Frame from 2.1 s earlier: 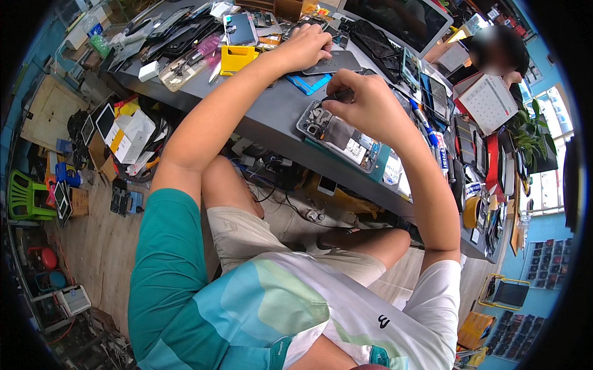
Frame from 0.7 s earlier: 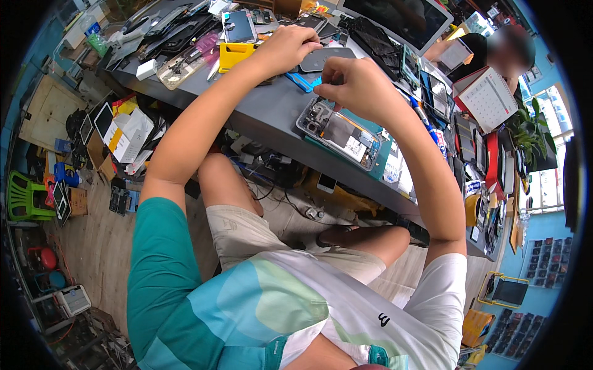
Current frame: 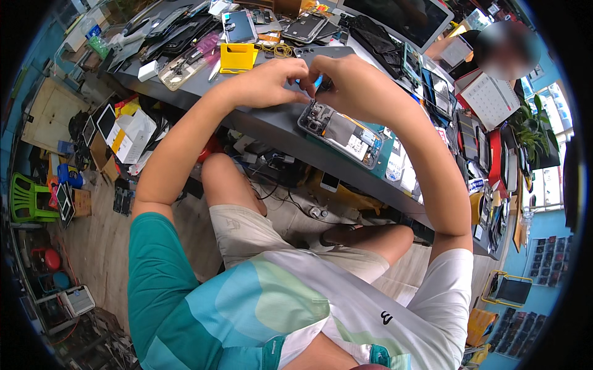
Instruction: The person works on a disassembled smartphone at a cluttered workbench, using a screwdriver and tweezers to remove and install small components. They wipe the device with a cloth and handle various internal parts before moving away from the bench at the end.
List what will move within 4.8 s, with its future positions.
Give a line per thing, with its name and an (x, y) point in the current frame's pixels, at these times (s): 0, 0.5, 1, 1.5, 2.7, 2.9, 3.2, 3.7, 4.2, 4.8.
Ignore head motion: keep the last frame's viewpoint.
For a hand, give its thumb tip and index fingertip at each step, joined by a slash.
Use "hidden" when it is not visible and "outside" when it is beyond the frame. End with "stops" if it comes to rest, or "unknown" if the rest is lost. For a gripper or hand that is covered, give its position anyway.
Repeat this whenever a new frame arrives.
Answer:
dark precision screwdriver: (323, 86) (328, 86) (349, 77) (342, 80) (337, 74) (337, 75) (338, 75) (331, 76) (324, 77) (330, 80)
left hand: (307, 103)/(307, 92) (312, 109)/(310, 95) (311, 105)/(311, 99) (309, 104)/(310, 99) (292, 54)/(291, 50) (305, 42)/(304, 39) (310, 38)/(308, 36) (314, 38)/(313, 36) (322, 56)/(327, 45) (308, 61)/(310, 57)
right hand: (314, 100)/(317, 84) (321, 100)/(323, 80) (338, 88)/(340, 74) (331, 90)/(335, 77) (324, 84)/(330, 74) (323, 84)/(329, 74) (324, 84)/(331, 74) (316, 81)/(324, 73) (315, 85)/(317, 68) (320, 89)/(320, 71)

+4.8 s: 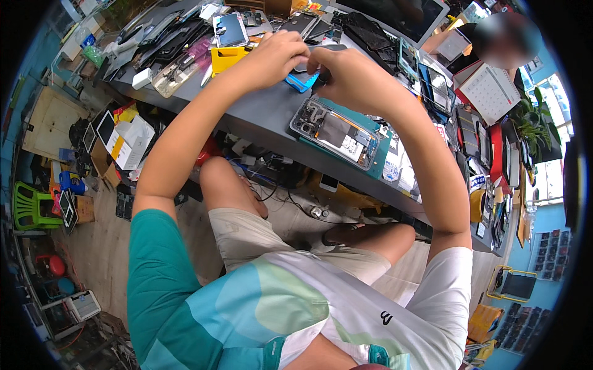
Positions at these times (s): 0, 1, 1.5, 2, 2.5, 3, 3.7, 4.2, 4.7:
dark precision screwdriver: (322, 80) (333, 86) (320, 112) (315, 109) (310, 106) (315, 107) (310, 109) (320, 108) (346, 100)
left hand: (300, 61)/(303, 57) (306, 98)/(305, 91) (300, 96)/(306, 93) (306, 87)/(312, 78) (323, 50)/(321, 45) (334, 48)/(326, 41) (287, 120)/(293, 112) (290, 126)/(294, 121) (287, 127)/(300, 120)
right hand: (312, 90)/(312, 71) (324, 99)/(324, 83) (316, 124)/(315, 107) (303, 118)/(307, 107) (291, 125)/(311, 106) (302, 122)/(310, 103) (299, 124)/(307, 107) (315, 120)/(313, 105) (337, 111)/(339, 91)

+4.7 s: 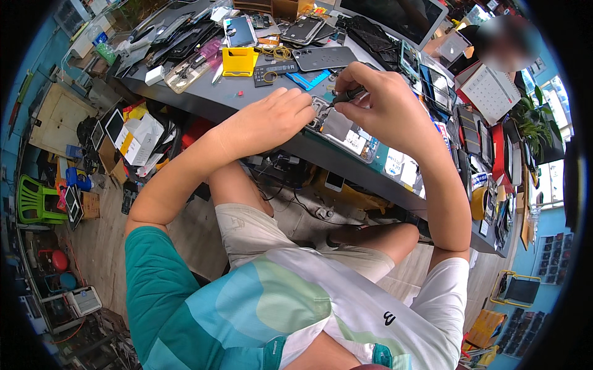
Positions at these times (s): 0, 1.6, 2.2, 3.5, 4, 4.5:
dark precision screwdriver: (348, 95) (314, 98) (319, 96) (311, 95) (306, 100) (311, 97)
left hand: (293, 123)/(306, 116) (296, 72)/(303, 64) (290, 114)/(300, 107) (290, 117)/(299, 106) (288, 119)/(295, 107) (294, 119)/(299, 106)
right hand: (340, 106)/(342, 87) (315, 112)/(312, 98) (314, 110)/(315, 94) (306, 106)/(310, 94) (299, 108)/(304, 91) (301, 111)/(306, 94)

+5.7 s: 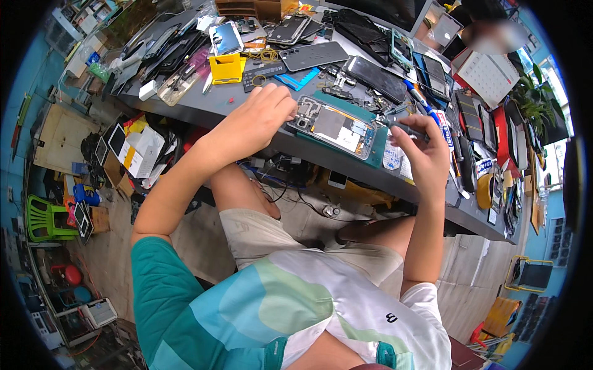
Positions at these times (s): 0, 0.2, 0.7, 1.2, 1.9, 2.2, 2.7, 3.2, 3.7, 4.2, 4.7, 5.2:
dark precision screwdriver: (409, 130) (414, 149) stops
black phone board cover with gray foil sheet: (321, 118) (321, 118) (321, 118) (321, 118) (321, 121) (319, 120) (304, 101) (287, 81) (294, 44) (310, 34) (301, 47) (302, 50)
left hand: (279, 119)/(286, 115) (285, 111)/(287, 106) (306, 47)/(305, 45) (303, 46)/(308, 43) (310, 106)/(296, 90) (312, 107)/(291, 91) (303, 99)/(294, 92) (285, 65)/(288, 61) (297, 24)/(298, 32) (309, 34)/(302, 36) (301, 41)/(311, 34) (307, 41)/(311, 31)
right hand: (393, 130)/(399, 121) (404, 146)/(410, 138) (404, 148)/(410, 141) (401, 148)/(406, 141) stops

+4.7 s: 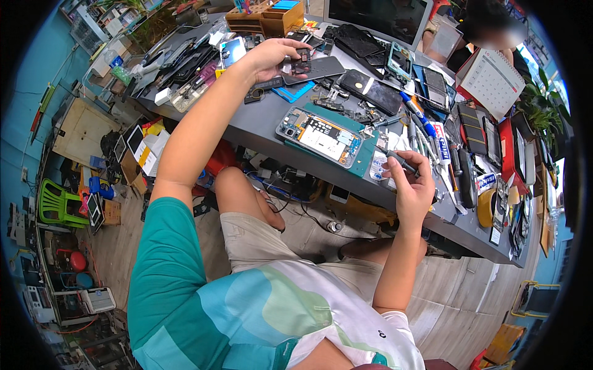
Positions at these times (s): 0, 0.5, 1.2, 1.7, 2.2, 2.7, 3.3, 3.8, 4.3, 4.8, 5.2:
black phone board cover with gray foil sheet: (297, 62) (298, 65) (264, 68) (264, 72) (265, 73) (272, 73) (280, 50) (265, 34) (333, 61) stops
left hand: (301, 56)/(312, 50) (305, 56)/(310, 47) (268, 46)/(273, 53) (268, 50)/(273, 55) (271, 53)/(275, 55) (278, 56)/(280, 56) (285, 31)/(285, 35) (268, 21)/(271, 16) (327, 44)/(333, 38) (305, 19)/(300, 29) (281, 111)/(280, 104)

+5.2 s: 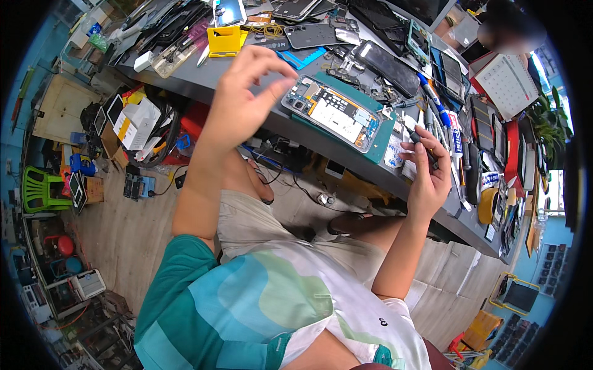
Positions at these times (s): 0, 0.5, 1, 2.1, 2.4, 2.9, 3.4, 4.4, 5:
dark precision screwdriver: (422, 146) (423, 149) (422, 148) (421, 150) (422, 151) (421, 150) (417, 151) (405, 139) (405, 139)
left hand: (290, 79)/(288, 71) (307, 98)/(307, 92) (308, 99)/(307, 91) (305, 99)/(309, 89) (352, 128)/(362, 114) (349, 150)/(361, 111) (346, 155)/(361, 106) (354, 163)/(363, 113) (365, 169)/(364, 113)
right hand: (420, 146)/(421, 138) (420, 147)/(420, 139) (419, 148)/(419, 139) (415, 146)/(413, 138) (415, 145)/(413, 137) (412, 145)/(412, 136) (408, 145)/(410, 136) (401, 151)/(415, 140) (393, 94)/(405, 73)

